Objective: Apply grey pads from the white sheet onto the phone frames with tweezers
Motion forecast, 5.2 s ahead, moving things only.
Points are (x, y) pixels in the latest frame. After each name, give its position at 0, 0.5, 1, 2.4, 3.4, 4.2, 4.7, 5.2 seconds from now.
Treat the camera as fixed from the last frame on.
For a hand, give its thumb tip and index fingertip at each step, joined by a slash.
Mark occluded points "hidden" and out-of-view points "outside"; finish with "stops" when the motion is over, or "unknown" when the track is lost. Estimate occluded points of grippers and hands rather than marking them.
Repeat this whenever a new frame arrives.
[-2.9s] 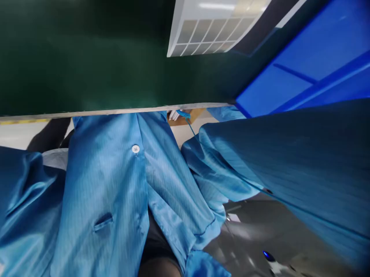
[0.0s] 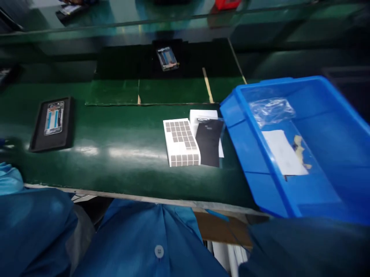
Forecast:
black tray with phone frame: (168, 58) (168, 58) (168, 58) (133, 120) (137, 145) stops
black tweezers: hidden hidden (251, 131) (222, 119) hidden hidden hidden (192, 119)

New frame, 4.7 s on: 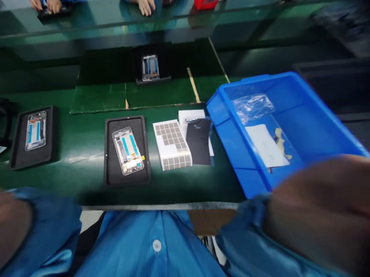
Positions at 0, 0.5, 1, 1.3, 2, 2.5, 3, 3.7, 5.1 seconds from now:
black tweezers: hidden (180, 122) (179, 124) (177, 124) (177, 125) (184, 122) (180, 125) (183, 124) (192, 119)
small grey pad: hidden hidden hidden hidden hidden hidden hidden (161, 128) (168, 122)

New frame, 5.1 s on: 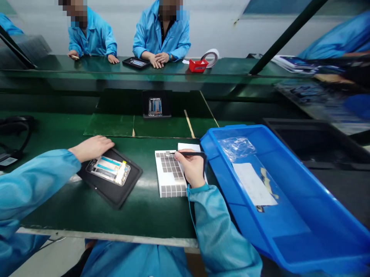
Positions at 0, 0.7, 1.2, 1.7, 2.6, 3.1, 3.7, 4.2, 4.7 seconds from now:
black tweezers: (188, 154) (164, 161) (156, 164) (151, 167) stops
small grey pad: (169, 154) (143, 167) (136, 167) (133, 170) stops
right hand: (176, 153)/(178, 152) (150, 162)/(155, 161) (142, 165)/(147, 163) (138, 169)/(142, 169) stops

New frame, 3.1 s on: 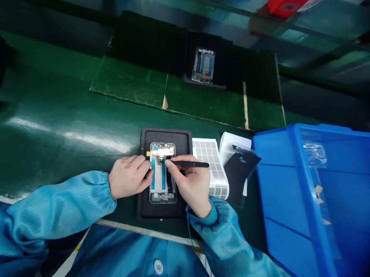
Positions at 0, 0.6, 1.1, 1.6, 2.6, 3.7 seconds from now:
left hand: (151, 169)/(149, 168) (151, 169)/(149, 168) (151, 168)/(148, 168) (153, 170)/(155, 162) (154, 172)/(157, 159) (143, 168)/(137, 164)
right hand: (168, 161)/(172, 160) (168, 161)/(171, 160) (168, 161)/(171, 160) (167, 161)/(171, 160) (169, 160)/(173, 159) (175, 159)/(178, 157)

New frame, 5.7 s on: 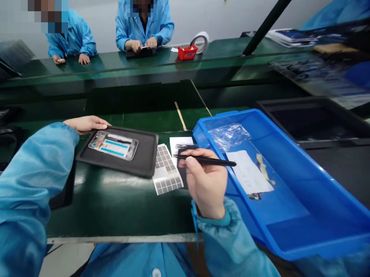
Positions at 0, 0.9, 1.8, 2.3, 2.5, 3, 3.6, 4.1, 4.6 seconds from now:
black tray with phone frame: (117, 148) (123, 186) stops
black tweezers: (205, 160) (165, 148) (166, 152) (165, 152) (166, 152) (171, 151) (166, 171) (163, 174) (162, 173)
small grey pad: hidden hidden hidden hidden hidden (152, 154) (144, 175) (140, 177) (140, 177)
left hand: (110, 128)/(111, 128) (155, 171)/(150, 156) (156, 168)/(149, 156) (157, 168)/(148, 156) (157, 168)/(148, 156) (157, 168)/(149, 155) (141, 174)/(144, 177) (137, 175)/(138, 177) (137, 174)/(139, 177)
right hand: (186, 157)/(192, 154) (154, 151)/(157, 149) (157, 154)/(157, 152) (157, 154)/(158, 152) (157, 154)/(158, 152) (160, 152)/(161, 150) (153, 173)/(155, 170) (148, 176)/(151, 173) (148, 174)/(150, 172)

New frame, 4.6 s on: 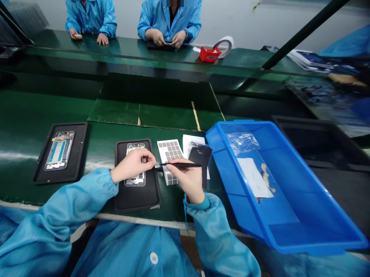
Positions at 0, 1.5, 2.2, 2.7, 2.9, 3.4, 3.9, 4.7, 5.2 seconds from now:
black tweezers: (181, 165) (159, 156) stops
small grey pad: (157, 165) (140, 157) stops
left hand: (154, 163)/(155, 165) (137, 165)/(134, 165) (136, 165)/(134, 166) (136, 165)/(134, 166) (136, 165)/(134, 166) (136, 164)/(134, 166) (136, 165)/(134, 166) (136, 165)/(134, 166) (137, 165)/(140, 159)
right hand: (166, 164)/(168, 162) (147, 156)/(150, 156) stops

